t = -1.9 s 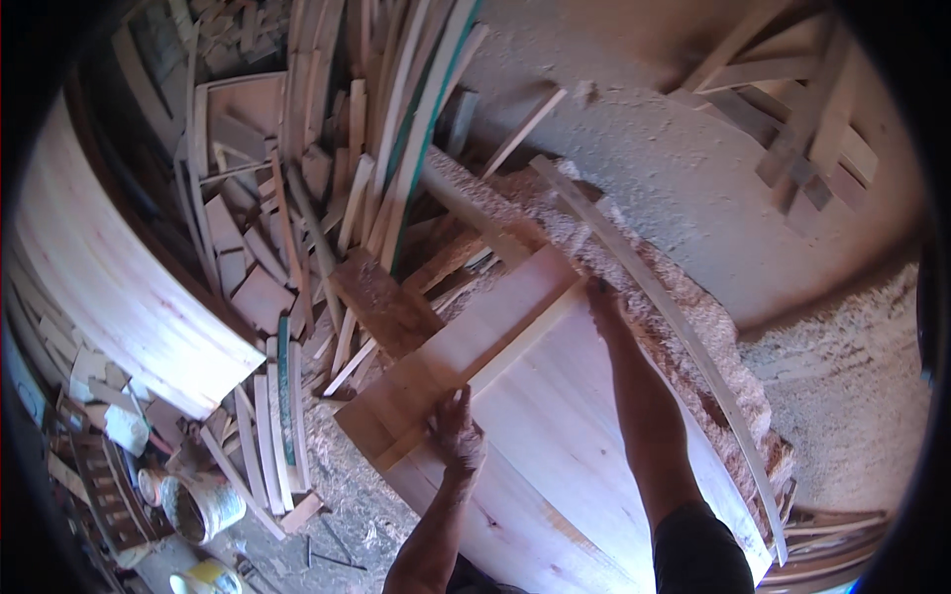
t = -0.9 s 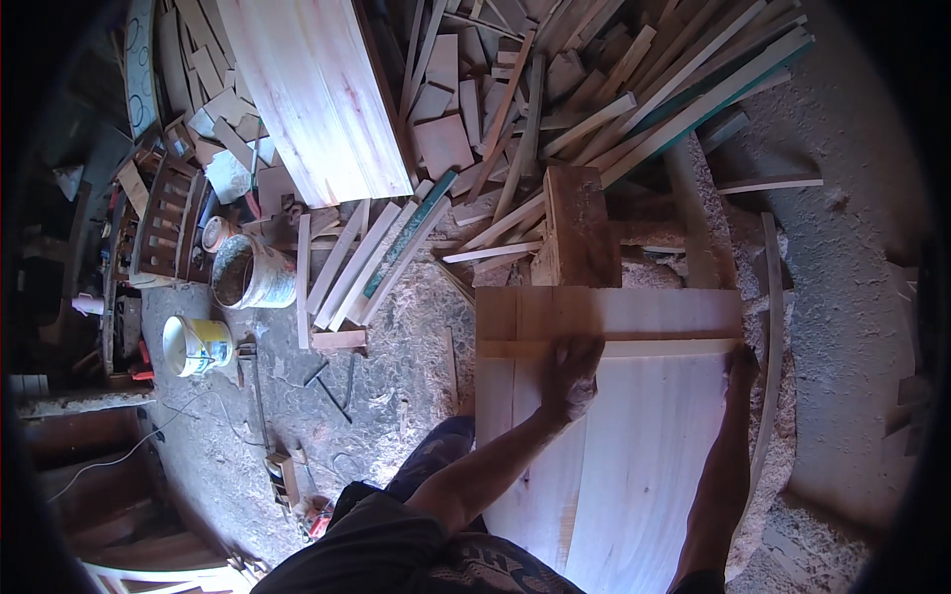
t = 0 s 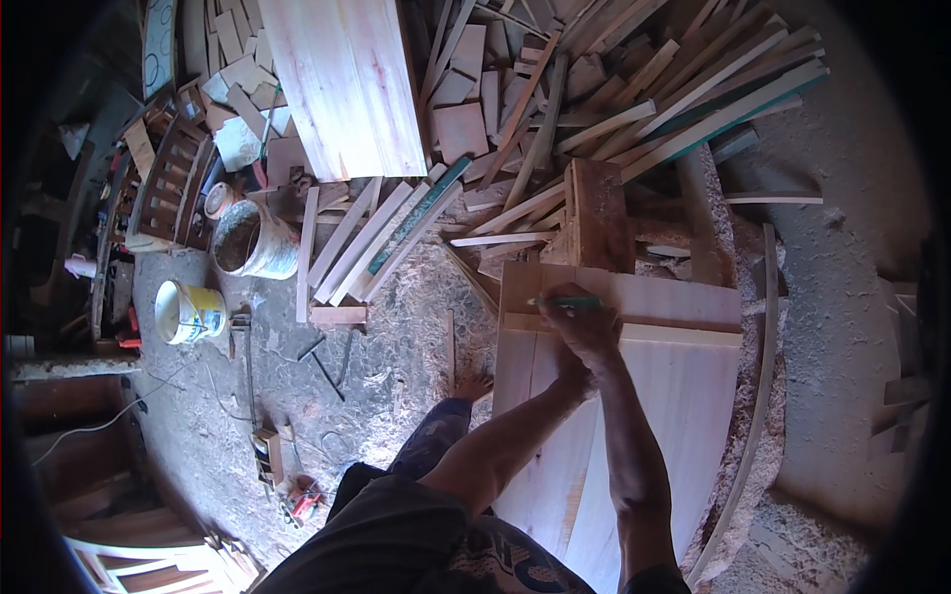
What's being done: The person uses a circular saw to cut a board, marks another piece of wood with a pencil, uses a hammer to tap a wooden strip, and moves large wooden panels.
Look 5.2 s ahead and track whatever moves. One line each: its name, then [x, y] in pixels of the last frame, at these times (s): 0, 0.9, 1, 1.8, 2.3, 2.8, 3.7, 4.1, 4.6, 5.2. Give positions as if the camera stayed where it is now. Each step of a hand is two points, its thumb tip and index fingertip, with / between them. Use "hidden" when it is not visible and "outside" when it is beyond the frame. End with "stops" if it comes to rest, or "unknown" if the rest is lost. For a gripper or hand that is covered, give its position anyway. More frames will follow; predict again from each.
thin pale wooden strip: [624, 331] [627, 333] [628, 333] [631, 334] [653, 365] [665, 497] [662, 516] stops
green pencil: [565, 301] [514, 293] [511, 297] [620, 347] [585, 441] [646, 542] outside outside outside outside
left hand: [596, 368]/[588, 346] [611, 367]/[613, 337] [614, 366]/[617, 335] [602, 347]/[602, 328] [617, 404]/[603, 412] [593, 476]/[615, 466] [591, 484]/[616, 488] [577, 503]/[599, 509] outside outside
right hand: [549, 294]/[545, 300] [503, 308]/[508, 305] [504, 310]/[511, 305] [604, 353]/[596, 360] [570, 457]/[595, 456] [632, 550]/[650, 544] outside outside outside outside

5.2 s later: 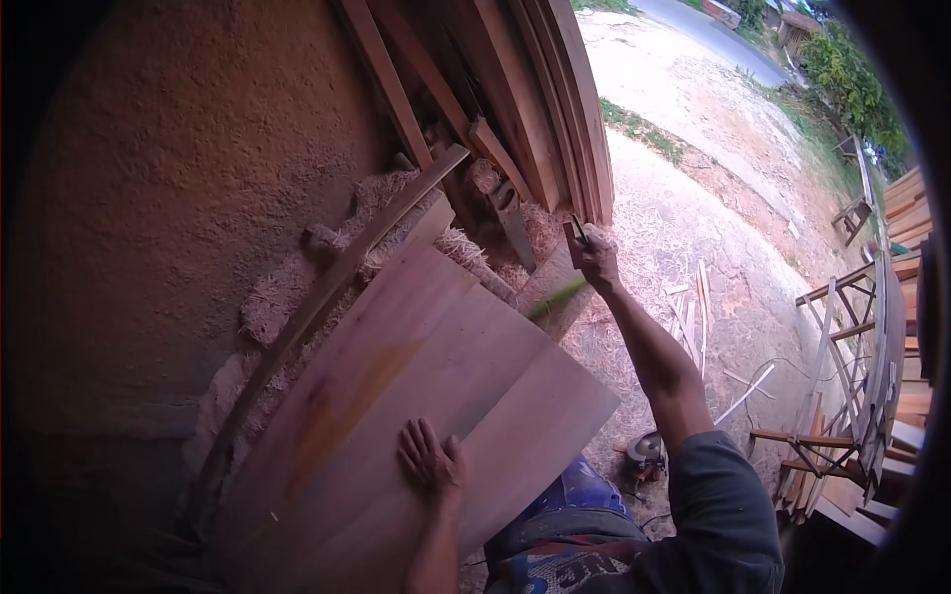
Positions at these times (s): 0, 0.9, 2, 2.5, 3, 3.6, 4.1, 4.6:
green pencil: [580, 232] [559, 393] [554, 397] [554, 396] [558, 348] [557, 353] [565, 350] [571, 351]
small wooden block: [572, 247] [566, 415] [562, 412] [559, 406] [564, 409] [564, 406] [565, 406] [521, 440]
left hand: [448, 443]/[415, 425] [561, 428]/[554, 407] [564, 422]/[552, 401] [568, 422]/[552, 403] [579, 423]/[553, 402] [580, 425]/[555, 400] [581, 423]/[556, 399] [536, 445]/[515, 434]
right hand: [562, 249]/[567, 252] [572, 402]/[574, 395] [566, 402]/[570, 393] [567, 403]/[569, 395] [545, 355]/[549, 370] [551, 381]/[547, 380] [553, 380]/[550, 380] [551, 363]/[547, 359]

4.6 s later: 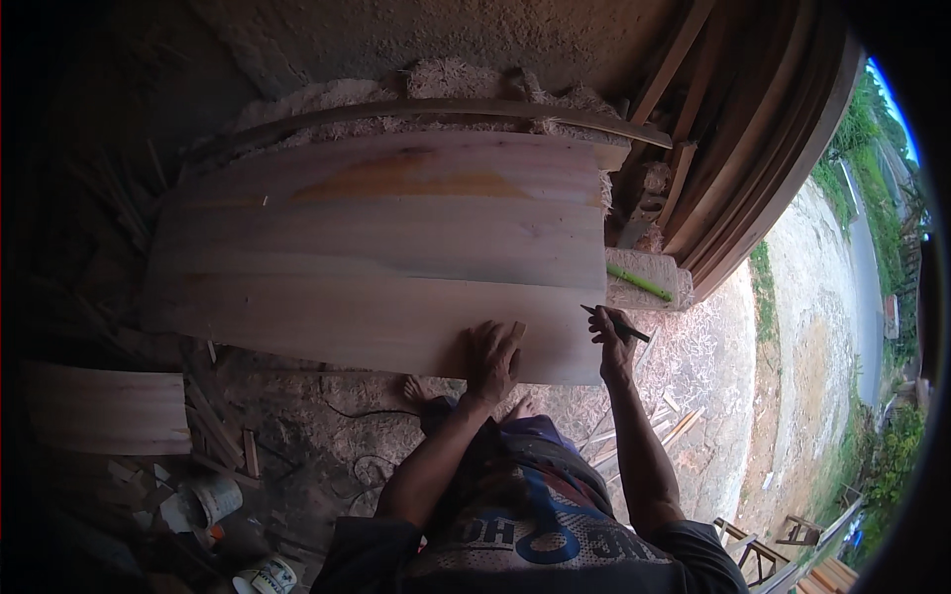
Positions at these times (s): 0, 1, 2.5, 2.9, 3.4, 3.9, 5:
green pencil: [617, 324] [282, 322] [205, 281] [203, 284] [152, 285] [147, 289] [155, 288]
small wooden block: [516, 337] [232, 300] [157, 299] stops
left hand: [518, 354]/[519, 328] [241, 311]/[240, 308] [163, 309]/[164, 307] [165, 310]/[165, 308] [165, 311]/[165, 311] [167, 312]/[166, 313] [173, 315]/[173, 317]
right hand: [599, 313]/[596, 310] [315, 325]/[296, 313] [234, 282]/[228, 271] [233, 282]/[226, 271] [168, 286]/[169, 287] [160, 294]/[160, 293] [170, 279]/[176, 292]

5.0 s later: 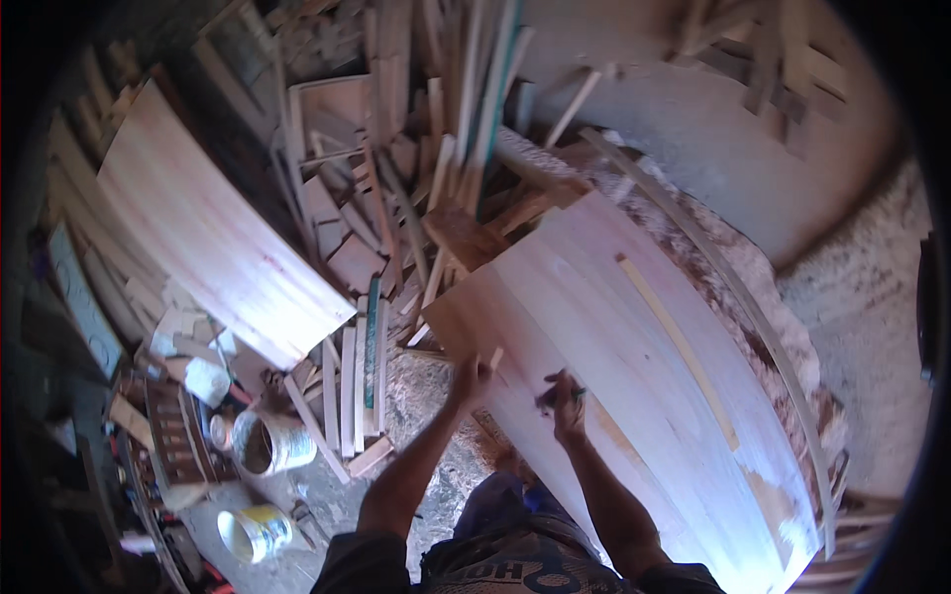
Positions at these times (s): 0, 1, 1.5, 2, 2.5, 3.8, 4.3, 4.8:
green pencil: [559, 395] outside stops
small wooden block: [495, 359] outside stops
long wooden slat with black bands: [755, 312] [755, 312] [755, 312] [755, 312] [755, 312] [679, 506] [577, 554] [583, 569]
left hand: [488, 370]/[484, 369] [698, 556]/[714, 542] [724, 565]/[736, 549] [727, 568]/[738, 553] [720, 566]/[736, 552] [715, 508]/[727, 500] [684, 545]/[685, 532] [698, 564]/[697, 555]
right hand: [562, 372]/[543, 380] outside outside outside [801, 534]/[808, 526] outside outside outside

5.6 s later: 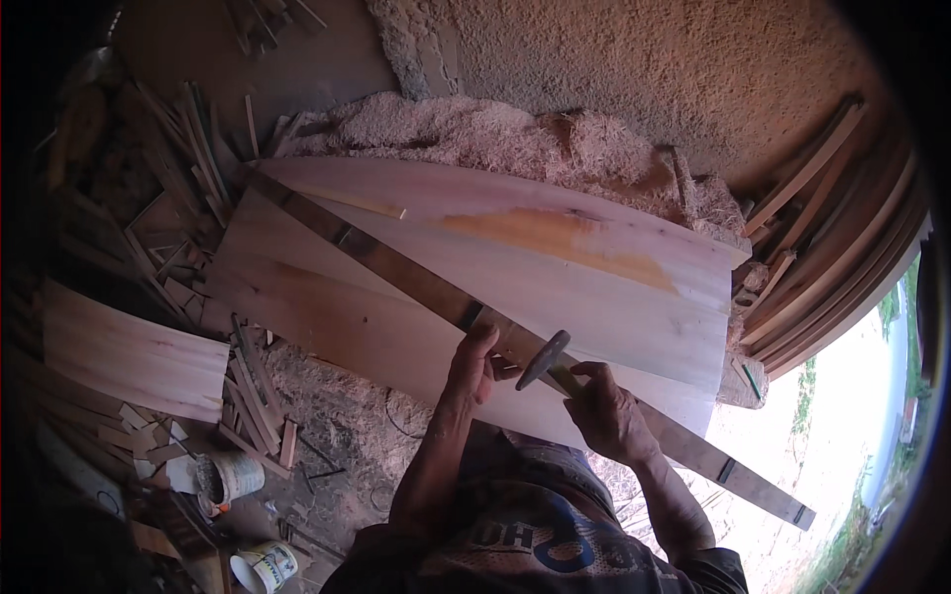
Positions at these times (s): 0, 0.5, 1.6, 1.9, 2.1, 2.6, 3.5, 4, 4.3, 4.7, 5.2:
long wooden slat with black bands: [502, 330] [521, 326] [520, 352] [503, 348] [501, 353] [505, 356] [405, 313] [359, 295] [364, 304] [363, 299] [372, 301]
hammer with green handle: [562, 377] [533, 385] [704, 485] [716, 457] [725, 444] [722, 449] [422, 319] [458, 333] [383, 314] [236, 298] [247, 297]
left hand: [491, 329]/[501, 319] [508, 331]/[515, 320] [355, 305]/[360, 293] [338, 312]/[344, 300] [338, 314]/[338, 302] [329, 311]/[337, 301] [515, 391]/[523, 394] [225, 293]/[243, 279] [243, 284]/[243, 278] [243, 273]/[248, 265] [265, 273]/[267, 269]
right hand: [577, 400]/[584, 364] [540, 411]/[547, 367] [683, 481]/[714, 472] [702, 456]/[727, 442] [706, 445]/[731, 431] [708, 445]/[732, 430] [439, 333]/[449, 329] [471, 350]/[484, 348] [408, 330]/[415, 327] [277, 324]/[262, 289] [280, 331]/[271, 293]

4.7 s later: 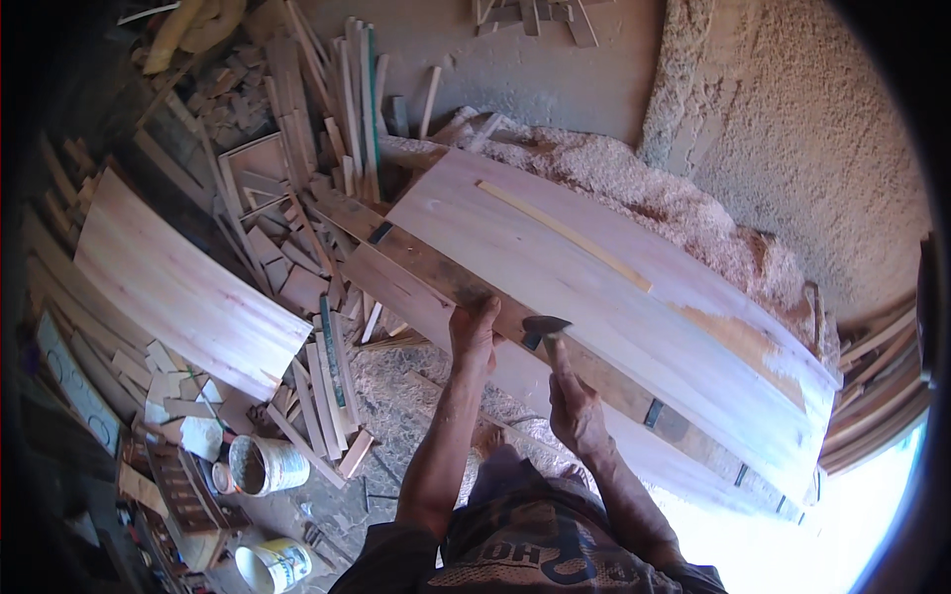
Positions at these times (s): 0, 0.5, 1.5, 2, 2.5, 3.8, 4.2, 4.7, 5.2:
long wooden slat with black bands: [553, 350] [550, 342] [551, 351] [547, 332] [505, 316] [482, 306] [485, 321] [663, 416] [709, 446]
hammer with green handle: [554, 350] [548, 353] [710, 429] [701, 409] [630, 362] [577, 348] [561, 337] [658, 403] [716, 494]
left hand: [496, 298]/[486, 284] [504, 302]/[492, 293] [505, 312]/[501, 310] [506, 293]/[474, 292] [456, 261]/[406, 272] [443, 280]/[410, 284] [408, 285]/[378, 283] [619, 388]/[627, 367] [690, 455]/[707, 427]
right hand: [557, 384]/[563, 341] [541, 389]/[555, 344] [675, 458]/[701, 427] [689, 433]/[694, 433] [625, 387]/[625, 380] [577, 381]/[575, 359] [553, 373]/[556, 352] [641, 416]/[658, 409] [710, 490]/[708, 499]

